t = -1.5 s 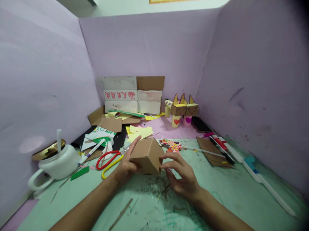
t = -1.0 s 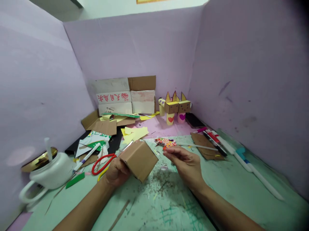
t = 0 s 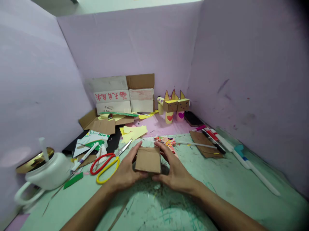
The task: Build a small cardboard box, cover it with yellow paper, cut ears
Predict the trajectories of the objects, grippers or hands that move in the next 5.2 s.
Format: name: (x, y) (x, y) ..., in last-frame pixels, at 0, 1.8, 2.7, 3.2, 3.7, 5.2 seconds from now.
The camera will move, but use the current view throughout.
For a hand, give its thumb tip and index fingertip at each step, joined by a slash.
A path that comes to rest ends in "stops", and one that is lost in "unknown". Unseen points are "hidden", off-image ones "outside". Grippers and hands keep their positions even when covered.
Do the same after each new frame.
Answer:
small brown cardboard box: (148, 160) (141, 151) (146, 157) (147, 153) (147, 153) (156, 147)
colorful patterned glue gun: (166, 142) (166, 142) (166, 142) (166, 142) (167, 144) (165, 126)
right hand: (154, 177)/(155, 143) (156, 166)/(151, 146) (154, 170)/(144, 140) (150, 165)/(151, 136) (170, 145)/(177, 149) (165, 131)/(164, 133)

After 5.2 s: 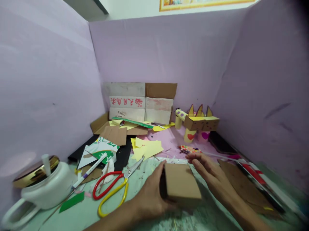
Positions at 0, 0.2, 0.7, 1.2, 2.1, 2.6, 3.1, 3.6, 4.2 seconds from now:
small brown cardboard box: (182, 184) (183, 188) (183, 188) (183, 188) (183, 188) (183, 188) (179, 185) (171, 179) (172, 182)
pale yellow paper sheet: (148, 149) (148, 149) (149, 149) (133, 124) (199, 148) (194, 149) (188, 148) (194, 156) (192, 153)
left hand: (186, 216)/(173, 162) (161, 202)/(167, 163) (133, 152)/(137, 148) (119, 130)/(119, 130) (139, 155)/(134, 152) (150, 164)/(148, 170) (178, 197)/(161, 156) (160, 190)/(158, 154) (160, 198)/(159, 156)
right hand: (193, 160)/(188, 159) (194, 162)/(186, 164) (197, 161)/(190, 165) (197, 161)/(191, 164) (220, 156)/(220, 158) (214, 157)/(214, 158) (205, 158)/(205, 161) (204, 159)/(204, 163) (207, 158)/(203, 160)

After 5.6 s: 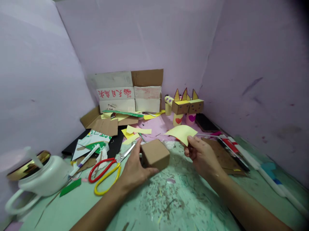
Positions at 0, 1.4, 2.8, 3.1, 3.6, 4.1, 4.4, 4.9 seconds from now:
small brown cardboard box: (155, 155) (164, 166) (164, 169) stops
pale yellow paper sheet: (182, 133) (175, 137) (160, 151) (159, 155) (162, 157) (162, 156) (162, 156) (158, 152)
left hand: (156, 168)/(140, 138) (164, 181)/(156, 144) (148, 149)/(144, 156) (148, 151)/(145, 157) (150, 157)/(148, 165) (152, 156)/(149, 164) (151, 156)/(148, 165) (145, 149)/(143, 156)
right hand: (186, 136)/(184, 138) (184, 139)/(189, 126) (176, 146)/(173, 134) (174, 150)/(171, 139) (172, 151)/(169, 143) (172, 152)/(168, 144) (172, 153)/(169, 143) (175, 149)/(172, 136)

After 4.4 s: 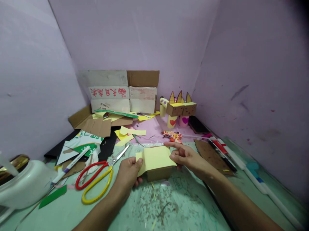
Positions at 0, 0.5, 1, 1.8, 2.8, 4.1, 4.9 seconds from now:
pale yellow paper sheet: (157, 158) (153, 155) (153, 153) (148, 204) (150, 156) (160, 157) (155, 148)
left hand: (146, 158)/(142, 168) (140, 151)/(138, 159) (141, 152)/(138, 155) (144, 205)/(148, 207) (141, 157)/(135, 159) (154, 173)/(161, 157) (134, 150)/(135, 152)
right hand: (168, 155)/(163, 145) (171, 151)/(167, 138) (171, 150)/(169, 137) (158, 184)/(159, 180) (168, 149)/(174, 157) (166, 153)/(172, 158) (175, 147)/(177, 149)

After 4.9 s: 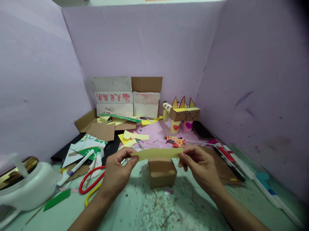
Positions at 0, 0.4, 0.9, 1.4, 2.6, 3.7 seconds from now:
pale yellow paper sheet: (158, 153) (157, 162) (155, 164) (163, 161) (167, 161) (154, 166)
left hand: (137, 155)/(138, 157) (130, 166)/(141, 167) (132, 170)/(142, 167) (166, 187)/(173, 165) (159, 176)/(176, 167) (138, 161)/(144, 155)
right hand: (178, 153)/(181, 155) (181, 159)/(177, 160) (172, 163)/(179, 167) (172, 159)/(177, 168) (165, 187)/(162, 146) (170, 175)/(167, 174)

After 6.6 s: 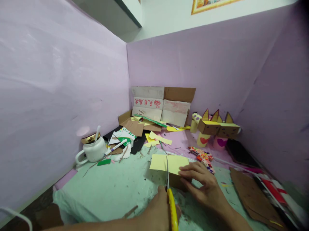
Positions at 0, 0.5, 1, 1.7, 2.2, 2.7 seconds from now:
red and yellow handled scissors: hidden (169, 196) (167, 195) (165, 192) (165, 191) (136, 161)

